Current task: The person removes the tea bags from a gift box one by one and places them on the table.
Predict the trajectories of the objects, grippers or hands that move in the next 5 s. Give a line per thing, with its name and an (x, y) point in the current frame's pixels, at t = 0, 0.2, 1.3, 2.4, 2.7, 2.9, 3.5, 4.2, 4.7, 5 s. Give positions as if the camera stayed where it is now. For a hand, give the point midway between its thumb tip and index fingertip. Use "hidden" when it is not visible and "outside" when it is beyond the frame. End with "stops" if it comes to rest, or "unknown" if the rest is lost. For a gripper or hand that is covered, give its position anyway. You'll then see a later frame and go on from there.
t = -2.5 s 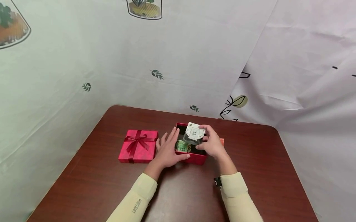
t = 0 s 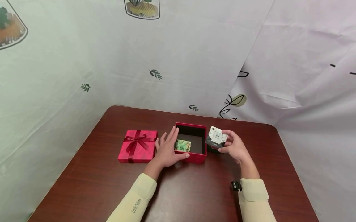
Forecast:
white and black tea bag: (216, 138) (219, 139) (227, 145) (234, 147) stops
right hand: (220, 142) (222, 143) (231, 148) (239, 150) (240, 150) (240, 151) (240, 151) (241, 151) (245, 146) (242, 139)

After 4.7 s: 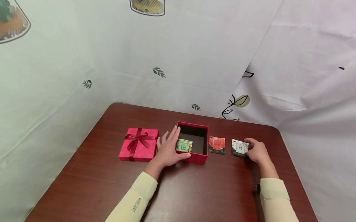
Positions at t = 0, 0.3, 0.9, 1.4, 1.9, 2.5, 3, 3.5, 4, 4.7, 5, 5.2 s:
right hand: (247, 147) (245, 140) (235, 133) (224, 131) (210, 130) (197, 137) (190, 141) (187, 143) (187, 143) (184, 146) stops

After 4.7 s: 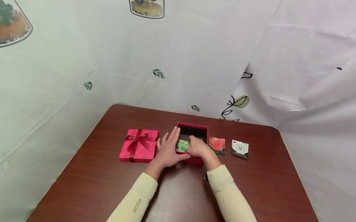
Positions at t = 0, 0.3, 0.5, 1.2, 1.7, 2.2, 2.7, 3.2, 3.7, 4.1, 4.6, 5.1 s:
light green tea bag: (184, 147) (183, 146) (183, 147) (183, 146) (182, 146) (182, 144) (183, 143) (186, 142) (190, 140) (192, 139) (197, 138) (201, 138)
right hand: (184, 146) (184, 147) (183, 147) (181, 146) (181, 147) (180, 146) (182, 144) (185, 142) (188, 140) (192, 140) (197, 140) (202, 141)

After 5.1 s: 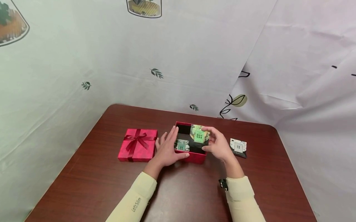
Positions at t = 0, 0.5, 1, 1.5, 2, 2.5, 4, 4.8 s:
light green tea bag: (199, 137) (208, 138) (218, 138) (225, 140) (233, 143) (240, 146) (256, 151) (259, 151)
right hand: (200, 140) (208, 142) (218, 144) (226, 146) (235, 148) (243, 151) (262, 155) (266, 156)

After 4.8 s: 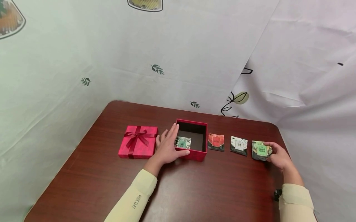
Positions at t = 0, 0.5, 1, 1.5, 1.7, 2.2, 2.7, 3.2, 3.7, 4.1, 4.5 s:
right hand: (267, 154) (266, 153) (267, 152) (268, 152) (267, 150) (257, 142) (245, 135) (235, 132) (226, 133) (213, 134) (201, 136)

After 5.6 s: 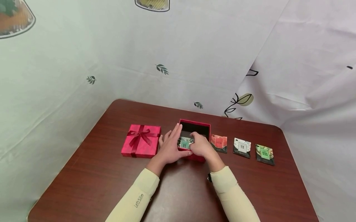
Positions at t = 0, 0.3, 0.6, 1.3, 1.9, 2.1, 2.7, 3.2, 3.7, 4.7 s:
teal patterned tea bag: (186, 144) (186, 144) (185, 143) (184, 141) (184, 141) (186, 139) (190, 138) (194, 136) (199, 137) (206, 141)
right hand: (187, 141) (186, 143) (186, 143) (181, 142) (182, 141) (184, 138) (189, 135) (193, 134) (199, 135) (208, 141)

